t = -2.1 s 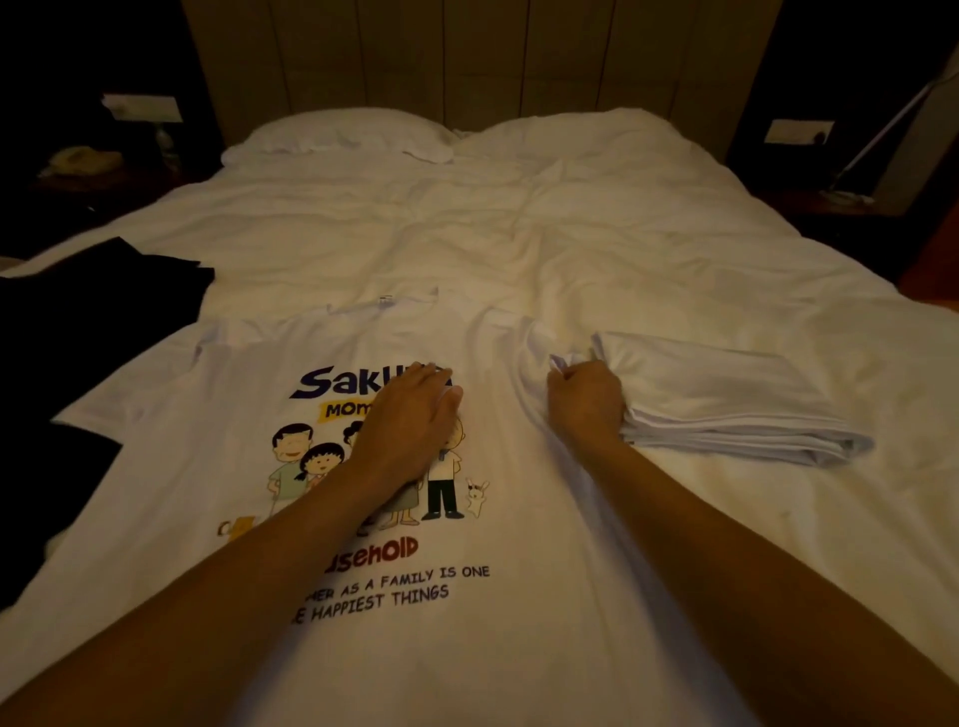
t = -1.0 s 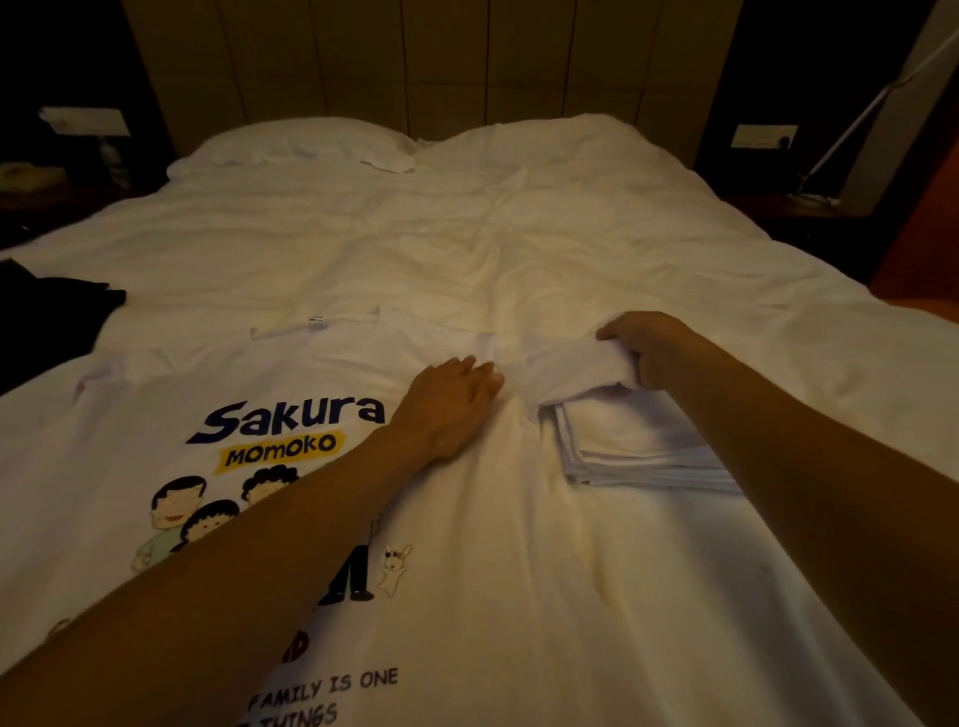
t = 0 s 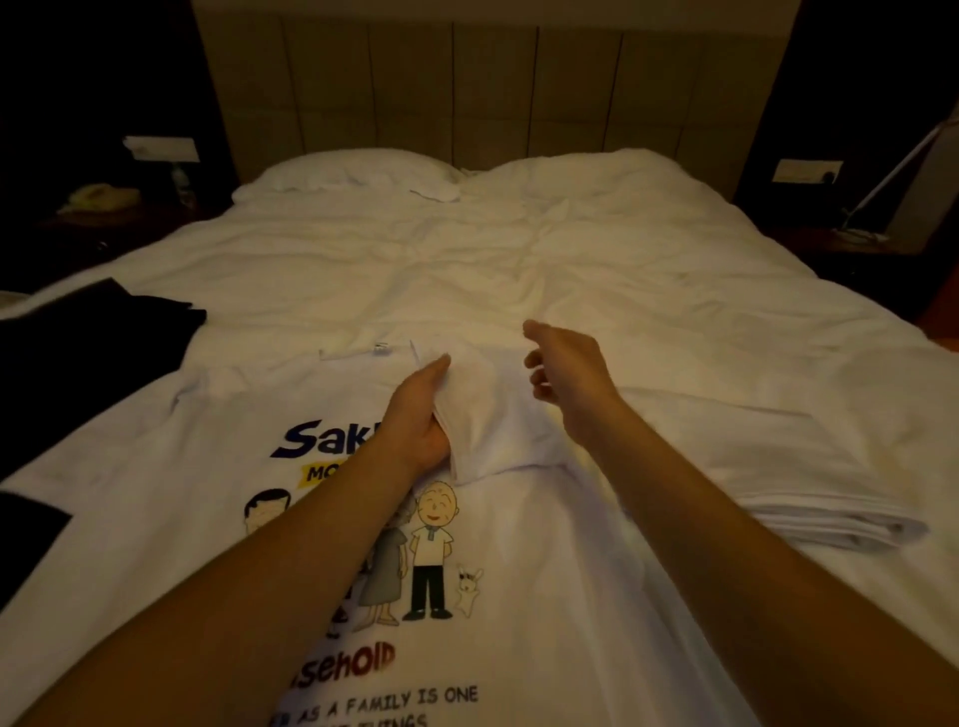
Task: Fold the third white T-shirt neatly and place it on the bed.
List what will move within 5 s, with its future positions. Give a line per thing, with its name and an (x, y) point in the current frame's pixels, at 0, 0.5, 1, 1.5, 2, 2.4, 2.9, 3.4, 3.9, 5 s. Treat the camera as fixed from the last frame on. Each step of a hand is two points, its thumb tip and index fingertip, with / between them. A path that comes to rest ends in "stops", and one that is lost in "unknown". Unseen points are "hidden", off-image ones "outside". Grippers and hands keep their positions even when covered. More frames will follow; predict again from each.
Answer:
white T-shirt with cartoon family print: (345, 645) (330, 647) (330, 647) (330, 647) (330, 647) (379, 619) (305, 645) (347, 622) (245, 536) (137, 490)
left hand: (449, 359)/(468, 361) (461, 366)/(459, 335) (498, 413)/(494, 388) (473, 477)/(452, 425) (92, 417)/(118, 425) (46, 444)/(31, 485) outside outside outside outside
right hand: (526, 326)/(522, 339) (538, 446)/(558, 432) (553, 448)/(552, 419) (526, 448)/(544, 424) (265, 436)/(299, 407) (89, 464)/(132, 431) (69, 479)/(104, 436) (40, 498)/(77, 461) outside outside

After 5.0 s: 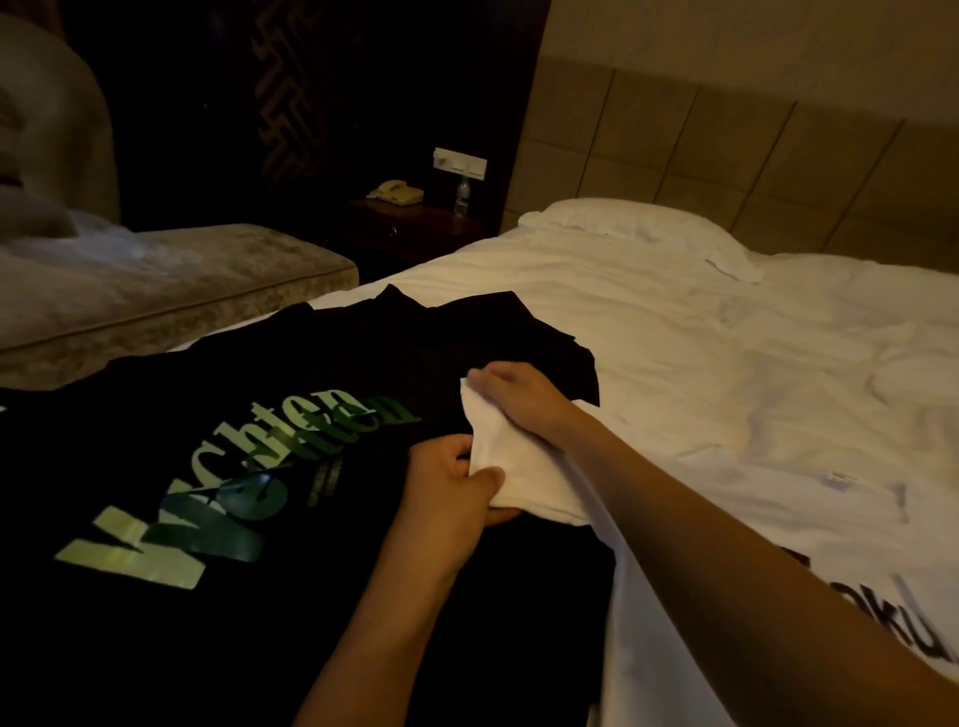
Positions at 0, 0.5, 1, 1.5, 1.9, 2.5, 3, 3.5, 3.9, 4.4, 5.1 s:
white T-shirt with cartoon family print: (734, 615) (832, 708) outside outside outside outside outside outside outside outside outside
left hand: (499, 471)/(522, 453) (601, 456)/(632, 437) (867, 640)/(782, 544) (668, 589)/(671, 548) (626, 547)/(636, 535) (770, 645)/(694, 539) (776, 662)/(725, 582) (752, 635)/(697, 574) (824, 721)/(730, 621) outside/(879, 654) outside/(890, 602)
right hand: (467, 370)/(473, 401) (629, 316)/(613, 327) (881, 446)/(844, 487) (683, 466)/(699, 485) (679, 442)/(680, 462) (762, 519)/(782, 524) (708, 473)/(726, 470) (700, 463)/(711, 459) (776, 600)/(777, 596) outside outside

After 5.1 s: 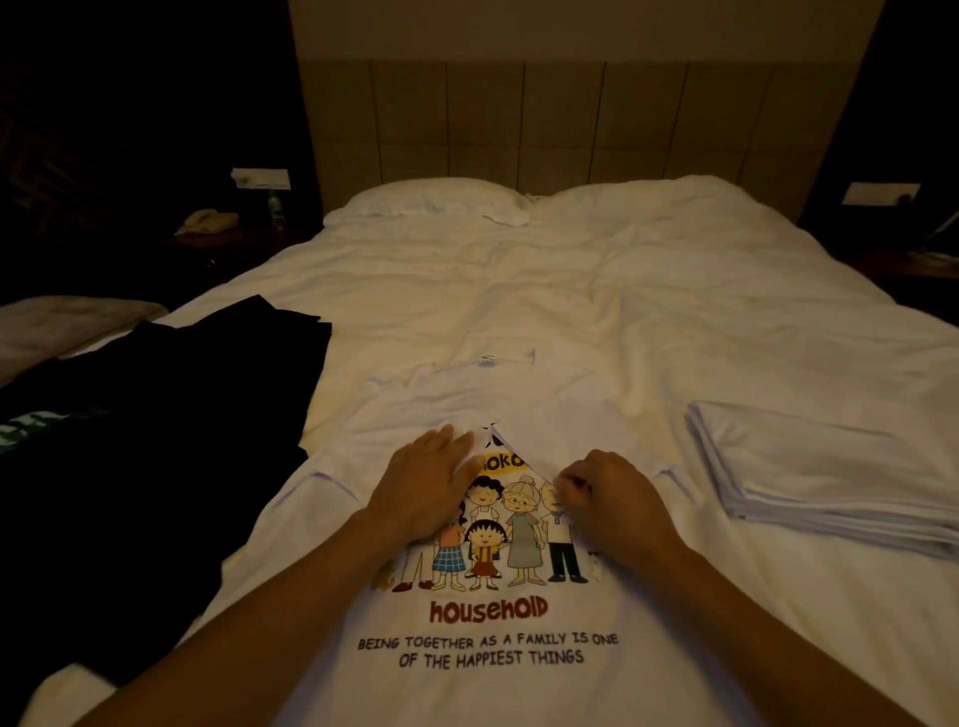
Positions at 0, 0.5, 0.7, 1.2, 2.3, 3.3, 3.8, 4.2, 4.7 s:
white T-shirt with cartoon family print: (487, 592) (486, 596) (486, 596) (489, 556) (487, 593) (491, 635) (491, 639) (495, 647) (492, 655)
left hand: (477, 455)/(471, 425) (467, 447)/(452, 418) (457, 410)/(443, 396) (424, 357)/(410, 373) (397, 374)/(383, 395) (389, 612)/(395, 589) (410, 432)/(402, 420) (416, 432)/(392, 454) (396, 410)/(368, 429)
right hand: (563, 472)/(560, 485) (499, 445)/(500, 420) (525, 394)/(523, 392) (547, 354)/(561, 352) (601, 391)/(625, 416) (609, 583)/(618, 608) (571, 444)/(580, 422) (564, 442)/(587, 449) (607, 418)/(622, 424)

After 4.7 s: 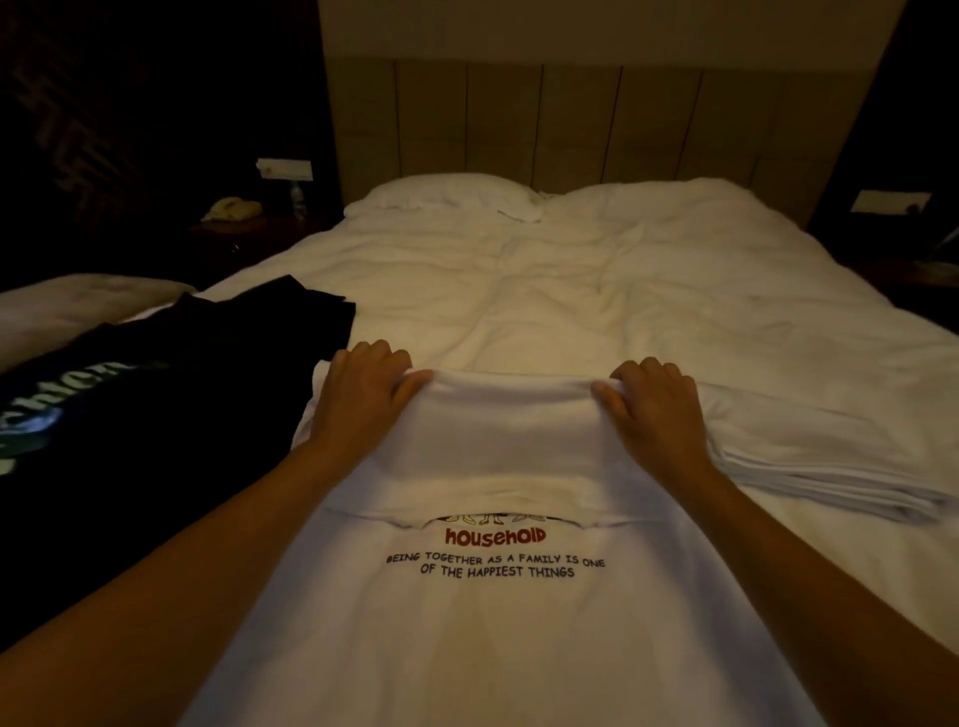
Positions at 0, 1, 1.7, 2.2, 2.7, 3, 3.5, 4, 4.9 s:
white T-shirt with cartoon family print: (498, 570) (512, 685) (503, 668) (508, 671) (508, 665) (500, 671) (500, 679) (503, 673) outside
left hand: (421, 367)/(395, 386) (350, 643)/(363, 687) (301, 558)/(299, 538) (310, 507)/(315, 504) (295, 520)/(287, 478) (306, 547)/(271, 496) (362, 525)/(350, 480) (410, 481)/(382, 491) (347, 665)/(325, 661)
right hand: (604, 383)/(618, 391) (650, 679)/(653, 709) (704, 581)/(706, 558) (700, 537)/(698, 533) (708, 531)/(729, 481) (712, 569)/(712, 558) (625, 529)/(650, 479) (588, 503)/(612, 489) (688, 663)/(719, 663)

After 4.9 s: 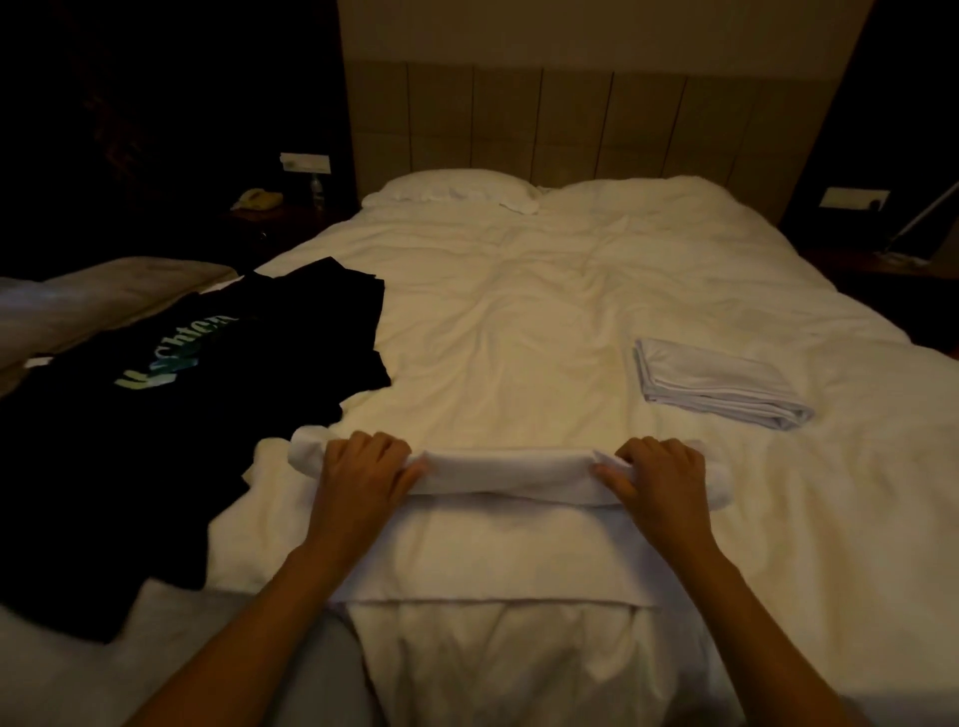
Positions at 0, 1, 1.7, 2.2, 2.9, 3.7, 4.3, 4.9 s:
white T-shirt with cartoon family print: (506, 517) (515, 537) (484, 539) (498, 540) stops
left hand: (415, 458)/(400, 464) (448, 593)/(448, 577) (648, 502)/(642, 470) (689, 474)/(681, 483) (417, 524)/(394, 494) (301, 531)/(300, 576) (316, 523)/(309, 508) (549, 535)/(533, 485)
right hand: (599, 462)/(621, 472) (618, 586)/(611, 584) (705, 545)/(714, 564) (711, 542)/(726, 529) (521, 540)/(534, 506) (321, 485)/(353, 481) (405, 477)/(421, 469) (629, 530)/(639, 499)

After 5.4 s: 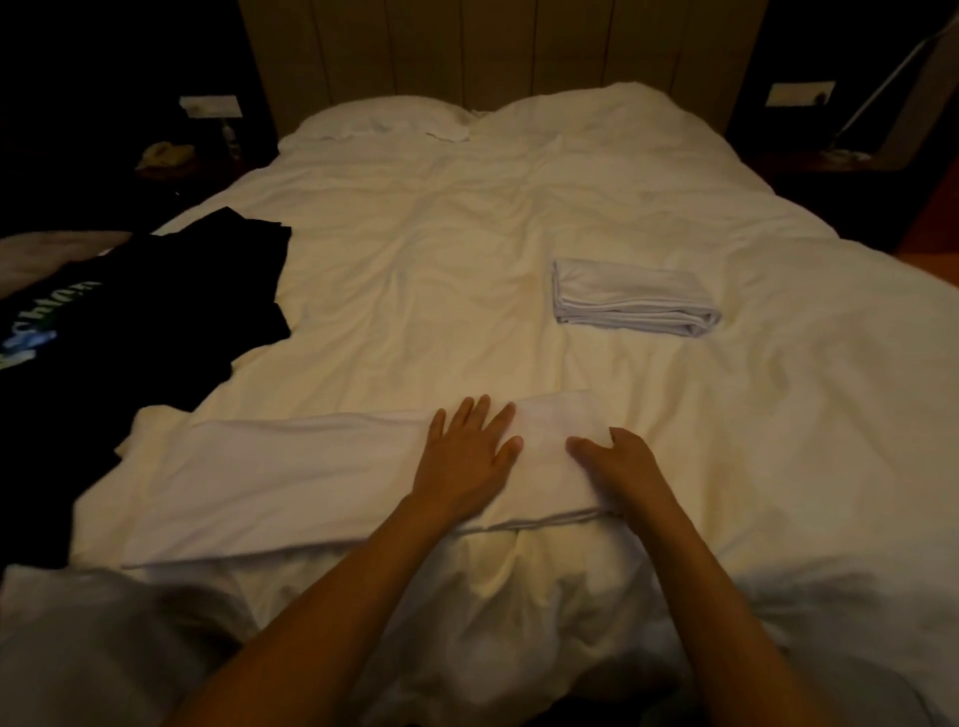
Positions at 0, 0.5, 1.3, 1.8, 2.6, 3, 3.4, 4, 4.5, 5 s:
white T-shirt with cartoon family print: (390, 477) (375, 474) (295, 484) (304, 484) (289, 484) (300, 480) (357, 452) (607, 381) (652, 266) (628, 287)
left hand: (514, 437)/(508, 400) (422, 417)/(419, 403) (197, 412)/(244, 402) (135, 451)/(199, 457) (166, 474)/(168, 498) (184, 459)/(176, 480) (242, 425)/(245, 429) (523, 333)/(520, 329) (585, 235)/(582, 245) (575, 269)/(570, 285)
right hand: (573, 435)/(588, 438) (535, 400)/(536, 389) (256, 371)/(266, 380) (152, 473)/(179, 471) (313, 447)/(342, 402) (349, 459)/(374, 461) (421, 426)/(425, 421) (688, 371)/(691, 373) (713, 252)/(716, 255) (681, 287)/(687, 290)

